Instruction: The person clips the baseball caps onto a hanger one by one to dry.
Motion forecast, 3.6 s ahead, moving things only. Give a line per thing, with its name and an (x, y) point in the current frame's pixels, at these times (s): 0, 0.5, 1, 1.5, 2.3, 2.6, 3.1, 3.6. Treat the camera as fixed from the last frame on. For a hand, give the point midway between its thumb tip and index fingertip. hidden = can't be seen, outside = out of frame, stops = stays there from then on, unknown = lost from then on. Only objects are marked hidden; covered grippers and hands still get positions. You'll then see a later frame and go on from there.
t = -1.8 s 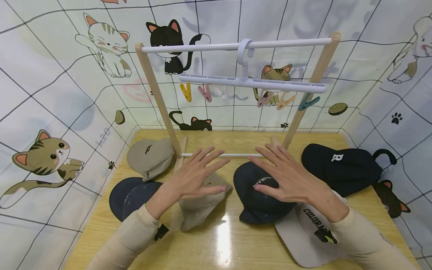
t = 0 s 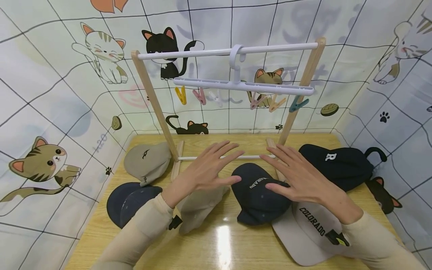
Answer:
left hand: (245, 165) (259, 147) (276, 136) (286, 127) (299, 115) (303, 111) (303, 105) (299, 107)
right hand: (267, 171) (279, 168) (299, 163) (317, 161) (343, 157) (351, 157) (367, 157) (374, 162)

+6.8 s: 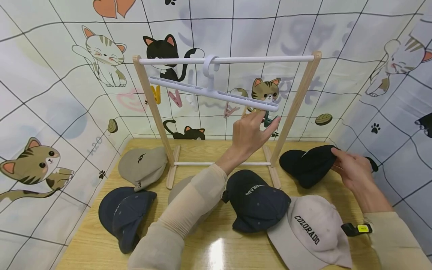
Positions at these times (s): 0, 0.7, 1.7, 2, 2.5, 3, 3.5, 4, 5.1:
black baseball cap with white R: (311, 165) (318, 167) (304, 161) (301, 161) (296, 167) (292, 159) (279, 160) (274, 160) (272, 159)
right hand: (334, 150) (335, 141) (322, 137) (314, 137) (308, 139) (296, 133) (280, 136) (276, 135) (275, 133)

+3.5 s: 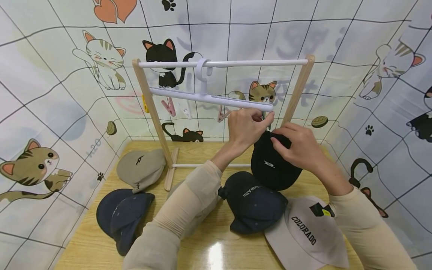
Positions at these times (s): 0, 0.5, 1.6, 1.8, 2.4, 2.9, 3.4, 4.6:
right hand: (276, 137) (272, 136) (271, 134) (272, 133) (273, 131) (273, 129) stops

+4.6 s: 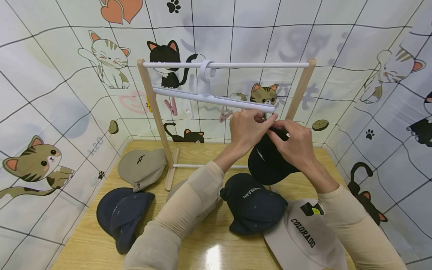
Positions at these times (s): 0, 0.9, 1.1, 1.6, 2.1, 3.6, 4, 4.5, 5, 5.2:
lavender hanger with colored clips: (209, 99) (215, 98) (217, 97) (221, 97) (225, 95) stops
left hand: (273, 120) (276, 118) (277, 119) (279, 122) (280, 127) (264, 127) (258, 122) (257, 120) (264, 120) (265, 121)
right hand: (274, 128) (277, 128) (278, 128) (280, 128) (279, 133) (290, 151) (297, 159) (307, 170) (313, 182) (315, 187)

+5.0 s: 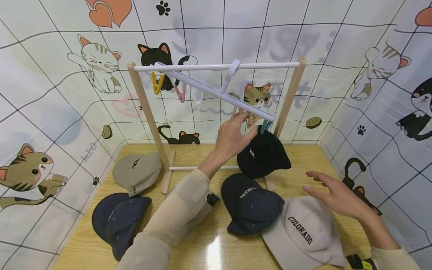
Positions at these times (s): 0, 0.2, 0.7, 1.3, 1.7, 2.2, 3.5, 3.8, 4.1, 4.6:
light gray COLORADO baseball cap: (302, 233) (302, 233) (302, 233) (302, 233) (303, 234) (303, 230) (312, 217) (315, 208) (319, 200) (322, 192)
right hand: (308, 179) (310, 184) (312, 198) (316, 203) (320, 202) (323, 200) (328, 189) (332, 185) (337, 178) (350, 169)

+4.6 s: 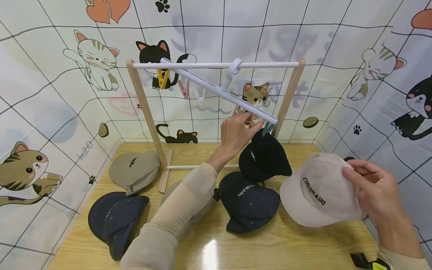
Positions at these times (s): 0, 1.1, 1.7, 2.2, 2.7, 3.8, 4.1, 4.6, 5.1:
light gray COLORADO baseball cap: (321, 191) (310, 177) (280, 174) (269, 173) (261, 173) (248, 173) (247, 172) (244, 172) (243, 172)
right hand: (347, 168) (337, 152) (295, 146) (281, 144) (269, 145) (251, 143) stops

